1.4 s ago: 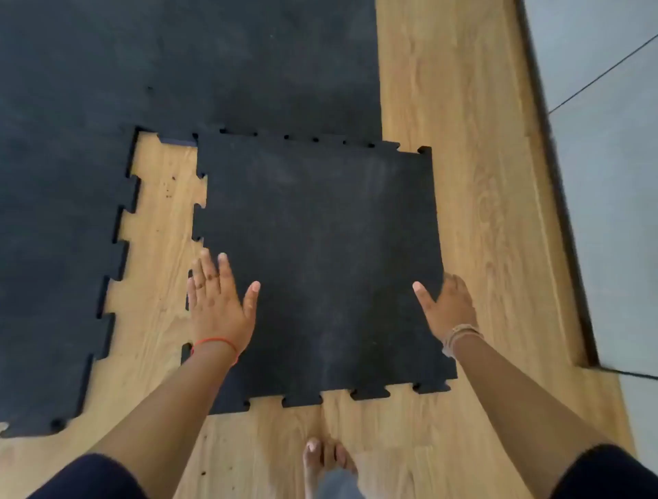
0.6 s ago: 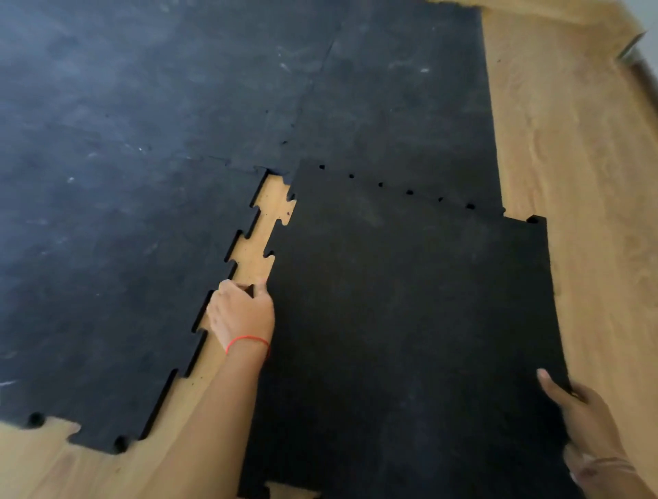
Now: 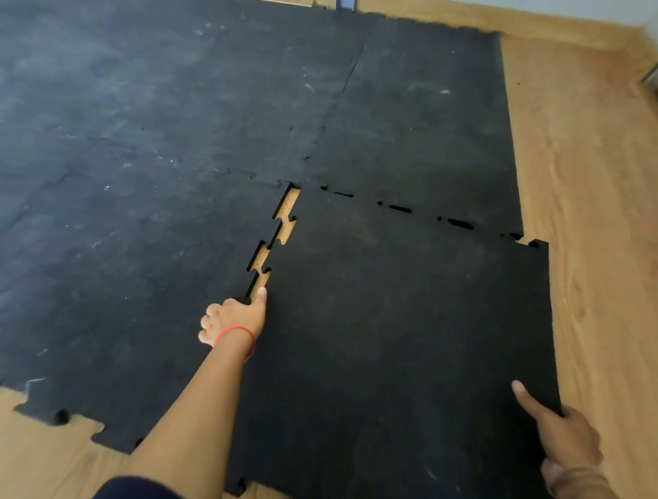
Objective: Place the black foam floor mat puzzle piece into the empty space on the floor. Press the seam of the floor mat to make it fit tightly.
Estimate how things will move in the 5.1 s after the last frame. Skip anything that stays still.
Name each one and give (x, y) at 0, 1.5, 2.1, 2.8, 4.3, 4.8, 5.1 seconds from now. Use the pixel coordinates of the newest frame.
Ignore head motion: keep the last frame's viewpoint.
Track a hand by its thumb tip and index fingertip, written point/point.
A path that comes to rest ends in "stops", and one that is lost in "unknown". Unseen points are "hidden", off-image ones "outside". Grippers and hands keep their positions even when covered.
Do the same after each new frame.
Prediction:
black interlocking foam mat tile: (396, 345) (375, 324) (377, 325) (377, 324) (370, 320) (330, 313) (330, 313)
left hand: (259, 284)/(233, 309) (266, 297)/(220, 278) (277, 291)/(229, 276) (377, 252)/(354, 217) (282, 264)/(229, 253) (232, 364)/(183, 378) (233, 372)/(175, 380)
right hand: (507, 378)/(546, 406) (490, 301)/(515, 317) (461, 325)/(514, 315) (489, 316)/(530, 312) (439, 287)/(478, 261) (221, 296)/(238, 269) (227, 307)/(232, 272)

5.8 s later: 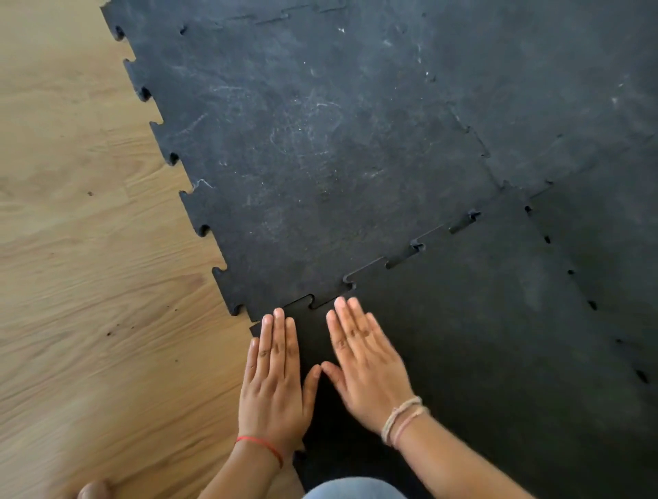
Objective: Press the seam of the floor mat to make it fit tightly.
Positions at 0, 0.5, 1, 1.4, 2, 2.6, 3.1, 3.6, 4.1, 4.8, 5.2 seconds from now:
left hand: (317, 354)/(286, 317) (315, 357)/(288, 315) (316, 354)/(292, 310) (361, 322)/(356, 271) (373, 313)/(379, 266) (403, 317)/(387, 260) (411, 319)/(391, 260) (409, 319)/(390, 261) (409, 316)/(392, 258) (423, 310)/(418, 258) (450, 287)/(450, 243)
right hand: (326, 355)/(338, 308) (335, 357)/(356, 287) (362, 339)/(367, 261) (362, 339)/(405, 264) (410, 330)/(442, 229) (410, 320)/(452, 228) (425, 288)/(454, 224) (419, 304)/(430, 223) (420, 304)/(449, 231) (448, 280)/(480, 238) (452, 274)/(483, 238)

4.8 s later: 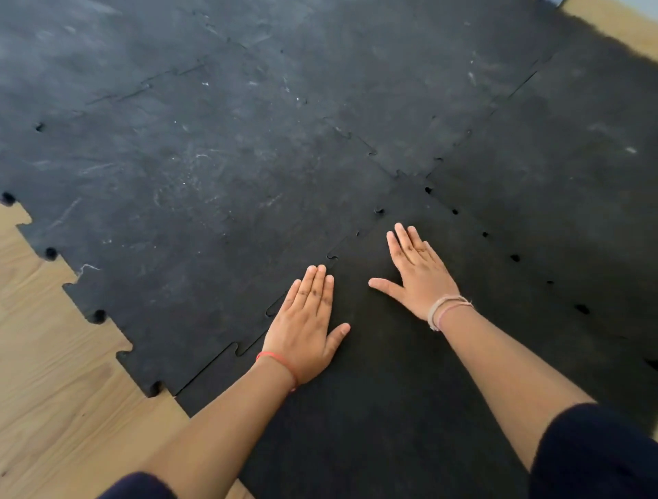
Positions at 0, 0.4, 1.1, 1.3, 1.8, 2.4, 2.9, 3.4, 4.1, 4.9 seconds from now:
left hand: (349, 317)/(328, 269) (369, 286)/(357, 243) (373, 284)/(356, 243) (376, 291)/(359, 246) (363, 241)/(365, 206) (395, 223)/(399, 199) (409, 209)/(418, 185) (425, 214)/(426, 179) (423, 216)/(425, 182) (429, 225)/(424, 187)
right hand: (369, 279)/(388, 229) (371, 272)/(391, 228) (370, 269)/(393, 224) (370, 270)/(392, 227) (378, 263)/(407, 221) (398, 250)/(428, 209) (401, 270)/(457, 212) (426, 237)/(481, 216) (424, 241)/(473, 205) (440, 245)/(464, 224)

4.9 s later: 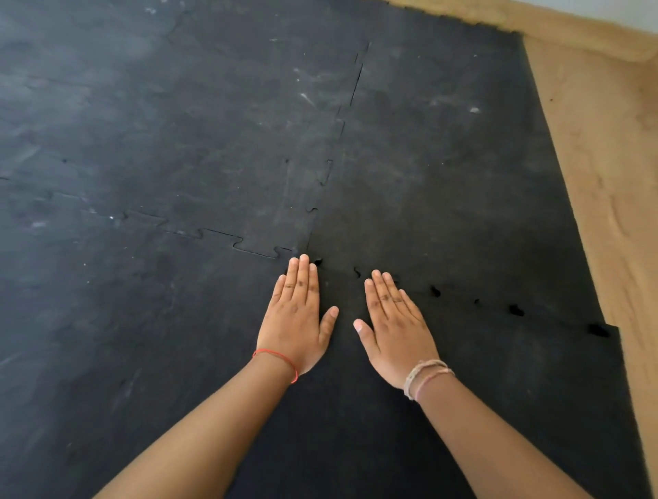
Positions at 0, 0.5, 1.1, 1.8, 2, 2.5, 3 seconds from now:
left hand: (335, 302)/(309, 259) (323, 288)/(311, 256) (333, 314)/(323, 271) (397, 321)/(390, 277) (440, 333)/(430, 289) (476, 339)/(458, 295) (494, 343)/(469, 298)
right hand: (357, 318)/(370, 276) (349, 339)/(377, 280) (344, 339)/(363, 281) (403, 357)/(435, 287) (499, 352)/(539, 307) (534, 356)/(573, 318) (541, 353)/(588, 316)

